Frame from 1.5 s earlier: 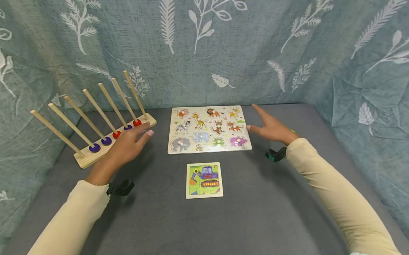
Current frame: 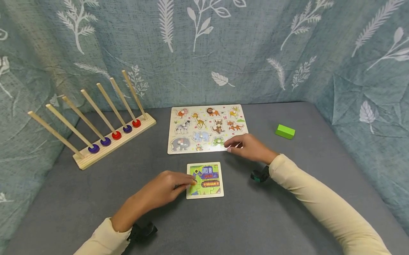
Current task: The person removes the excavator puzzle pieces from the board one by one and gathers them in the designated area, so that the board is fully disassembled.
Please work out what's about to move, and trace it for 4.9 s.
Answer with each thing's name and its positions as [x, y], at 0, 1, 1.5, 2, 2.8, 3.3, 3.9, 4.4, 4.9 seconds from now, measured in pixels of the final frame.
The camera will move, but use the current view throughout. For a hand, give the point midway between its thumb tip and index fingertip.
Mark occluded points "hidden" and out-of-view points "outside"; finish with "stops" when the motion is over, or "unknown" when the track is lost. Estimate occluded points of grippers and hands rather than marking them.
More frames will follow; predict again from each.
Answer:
left hand: [185, 183] [198, 192] stops
right hand: [218, 147] [197, 163] [192, 164] [188, 164] stops

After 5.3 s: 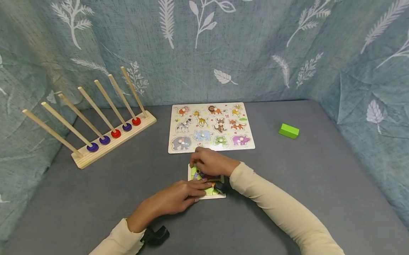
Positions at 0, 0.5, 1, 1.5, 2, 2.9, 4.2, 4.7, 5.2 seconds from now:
green corner jigsaw piece with excavator arm: [195, 171] [195, 171] [194, 170] [195, 170] [197, 168] [214, 167] [230, 166] stops
right hand: [186, 163] [186, 164] [186, 164] [187, 165] [189, 161] [204, 161] [219, 161] [219, 161] [216, 159]

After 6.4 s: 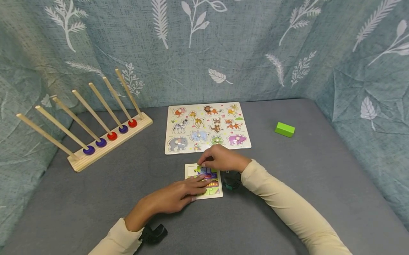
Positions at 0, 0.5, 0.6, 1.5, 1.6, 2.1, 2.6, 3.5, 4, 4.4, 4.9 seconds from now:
edge jigsaw piece with blue cab window: [203, 171] [203, 171] [203, 171] [203, 171] [203, 171] [200, 169] [203, 167] [203, 167] [204, 166] [206, 164] [211, 162]
right hand: [193, 165] [189, 166] [189, 166] [186, 166] [186, 166] [190, 165] [192, 163] [192, 162] [194, 160] [196, 157] [201, 156]

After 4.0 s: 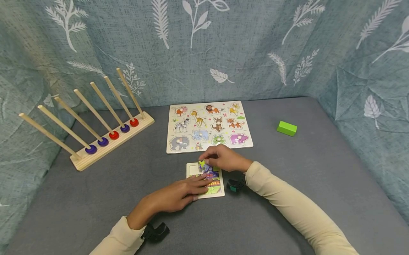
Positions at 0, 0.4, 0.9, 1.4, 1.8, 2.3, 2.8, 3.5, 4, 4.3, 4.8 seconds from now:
edge jigsaw piece with blue cab window: [205, 166] [207, 164] [212, 162] [219, 161] [226, 163] [235, 162] [242, 162] [240, 164] stops
right hand: [195, 160] [197, 157] [202, 156] [208, 155] [215, 157] [224, 157] [229, 156] [229, 158] [228, 154] [224, 154] [214, 160]

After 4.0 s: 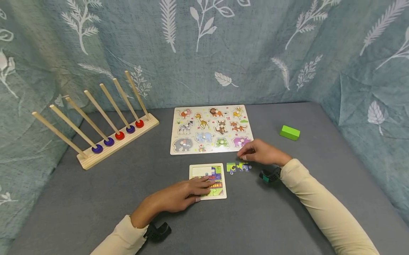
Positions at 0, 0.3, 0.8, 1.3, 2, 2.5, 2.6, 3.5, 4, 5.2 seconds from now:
green corner jigsaw piece with blue cab rear: [217, 170] [217, 170] [217, 170] [217, 170] [217, 170] [217, 171] [217, 171] [219, 170] [222, 167] [241, 164]
right hand: [231, 156] [227, 156] [217, 161] [210, 165] [207, 167] [208, 169] [208, 169] [211, 167] [213, 163] [232, 159]

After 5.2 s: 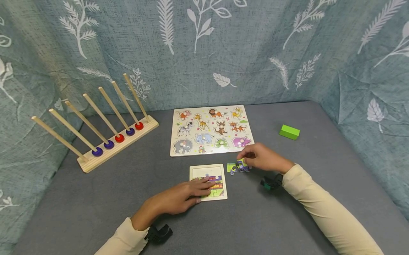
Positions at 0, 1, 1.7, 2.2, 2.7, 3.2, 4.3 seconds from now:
green corner jigsaw piece with blue cab rear: [242, 164] [255, 165] stops
right hand: [232, 159] [246, 161] [246, 162] [241, 157] [229, 158] [213, 161] [194, 170]

